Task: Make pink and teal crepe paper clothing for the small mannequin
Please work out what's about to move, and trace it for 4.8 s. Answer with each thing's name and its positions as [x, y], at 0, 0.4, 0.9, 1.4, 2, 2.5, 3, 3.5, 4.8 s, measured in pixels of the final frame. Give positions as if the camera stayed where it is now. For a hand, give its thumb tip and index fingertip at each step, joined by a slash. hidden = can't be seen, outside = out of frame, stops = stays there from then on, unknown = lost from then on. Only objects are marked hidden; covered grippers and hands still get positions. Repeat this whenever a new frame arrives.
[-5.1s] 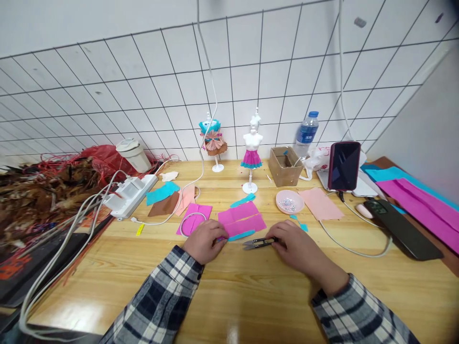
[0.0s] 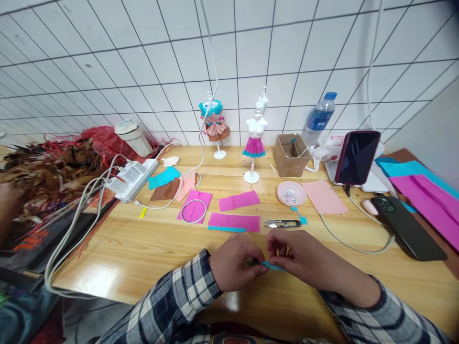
black thread snips: [283, 224] [279, 226] [263, 239] [262, 241] [261, 243] [273, 235] [277, 237] [265, 249] [265, 249]
long teal paper strip: [270, 265] [252, 239] [247, 228] [254, 230] [255, 233] [260, 238] [256, 234] [253, 235] [255, 241]
left hand: [269, 273]/[265, 270] [257, 244]/[256, 248] [251, 234]/[253, 227] [259, 241]/[258, 232] [259, 244]/[258, 229] [264, 253]/[256, 222] [255, 244]/[255, 236] [260, 248]/[255, 226] [265, 260]/[263, 229]
right hand: [273, 261]/[270, 258] [283, 229]/[283, 225] [265, 232]/[261, 248] [262, 236]/[261, 253] [261, 237]/[260, 254] [256, 242]/[259, 246] [272, 228]/[270, 245] [263, 239]/[264, 262] [262, 244]/[268, 266]

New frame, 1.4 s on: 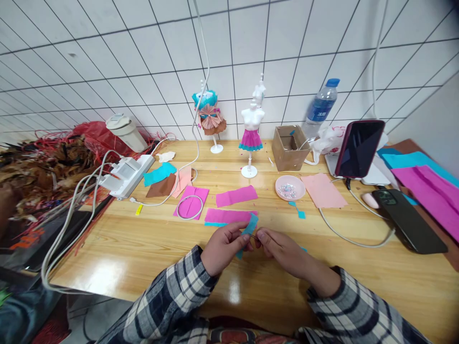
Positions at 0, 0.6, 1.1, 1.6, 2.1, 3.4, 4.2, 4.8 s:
black thread snips: [257, 238] [256, 240] [269, 232] [274, 234] [260, 246] [260, 246] [276, 233] [270, 189]
long teal paper strip: [250, 226] [252, 228] [257, 233] [253, 230] [249, 230] [252, 236] [252, 233] [257, 194]
left hand: [255, 237]/[255, 227] [255, 240]/[255, 224] [260, 249]/[253, 218] [252, 240]/[252, 232] [256, 244]/[252, 221] [261, 256]/[260, 224] [260, 262]/[261, 227] [251, 248]/[269, 249]
right hand: [258, 232]/[258, 248] [257, 233]/[257, 250] [253, 237]/[256, 241] [269, 223]/[267, 240] [259, 234]/[261, 257] [259, 240]/[265, 261] [266, 236]/[268, 249] [263, 194]/[259, 192]

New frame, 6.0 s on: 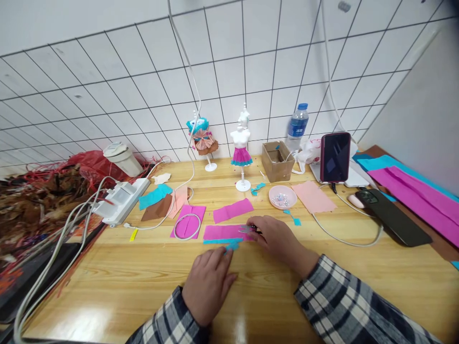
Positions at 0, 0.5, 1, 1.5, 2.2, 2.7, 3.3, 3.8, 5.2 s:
small teal paper rectangle: [232, 246] [239, 241] [241, 242] [240, 244] [240, 244] [240, 244] [240, 244] [240, 244] [241, 256]
thin white tape roll: [188, 226] [188, 226] [188, 226] [188, 226] [189, 226] [180, 219] [246, 213] [242, 213] [208, 205]
left hand: [233, 269]/[236, 251] [245, 267]/[244, 246] [244, 269]/[244, 246] [234, 262]/[237, 247] [196, 243]/[197, 232] [181, 232]/[180, 230] [250, 230]/[250, 226] [242, 231]/[245, 230] [211, 214]/[209, 203]
right hand: [249, 231]/[249, 226] [249, 237]/[244, 233] [250, 235]/[248, 232] [252, 239]/[246, 240] [254, 243]/[249, 245] [252, 235]/[248, 229] [258, 226]/[265, 216] [265, 262]/[262, 236] [253, 267]/[247, 261]

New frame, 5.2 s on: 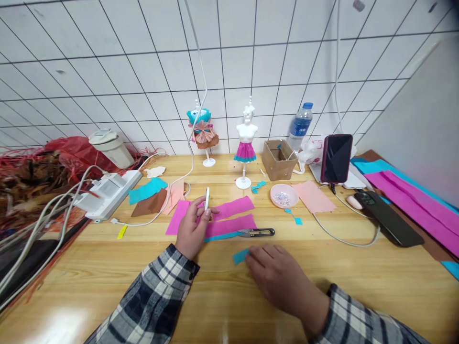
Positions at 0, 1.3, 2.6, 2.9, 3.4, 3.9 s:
thin white tape roll: [207, 202] [237, 225] [237, 229] [236, 227] [231, 227] [232, 227]
left hand: [211, 211]/[209, 200] [241, 241]/[246, 234] [244, 250]/[242, 252] [241, 247]/[241, 250] [238, 242]/[245, 238] [238, 242]/[244, 241]
right hand: [253, 268]/[247, 262] [247, 237]/[249, 239] [247, 245]/[246, 239] [245, 247]/[245, 246] [310, 248]/[312, 218] [352, 263]/[349, 272]

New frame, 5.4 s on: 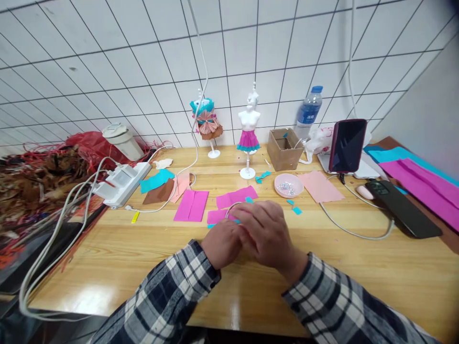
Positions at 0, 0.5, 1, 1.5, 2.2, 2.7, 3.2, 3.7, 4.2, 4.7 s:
thin white tape roll: [236, 214] [249, 211] [245, 217] [244, 219] [246, 220] [247, 223] [245, 223] [246, 221] [251, 222] [242, 218]
right hand: [238, 233]/[228, 216] [257, 229]/[256, 209] [253, 234]/[255, 221] [254, 236]/[256, 223] [253, 237]/[252, 221] [256, 237]/[255, 221] [254, 239]/[256, 226] [257, 235]/[260, 225] [259, 231]/[257, 222] [251, 337]/[250, 331]

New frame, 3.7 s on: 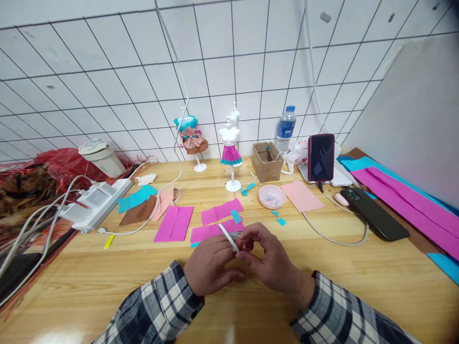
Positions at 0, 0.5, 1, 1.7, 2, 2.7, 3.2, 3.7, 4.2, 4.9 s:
thin white tape roll: [229, 239] [234, 240] [226, 236] [237, 234] [233, 225] [227, 219] [220, 226] [220, 223] [226, 223] [231, 228]
left hand: [245, 271]/[250, 250] [238, 262]/[245, 260] [234, 255]/[237, 255] [237, 258]/[244, 249] [234, 244]/[244, 239] [228, 240]/[240, 234] [229, 246]/[234, 247] [228, 241]/[238, 236] [229, 243]/[237, 241] [225, 243]/[230, 252]
right hand: [240, 253]/[242, 242] [242, 249]/[240, 239] outside [237, 251]/[236, 252] [238, 232]/[232, 223] [232, 234]/[231, 229] [229, 239]/[229, 232] [230, 238]/[231, 235] [227, 235]/[230, 237] [229, 233]/[231, 239]

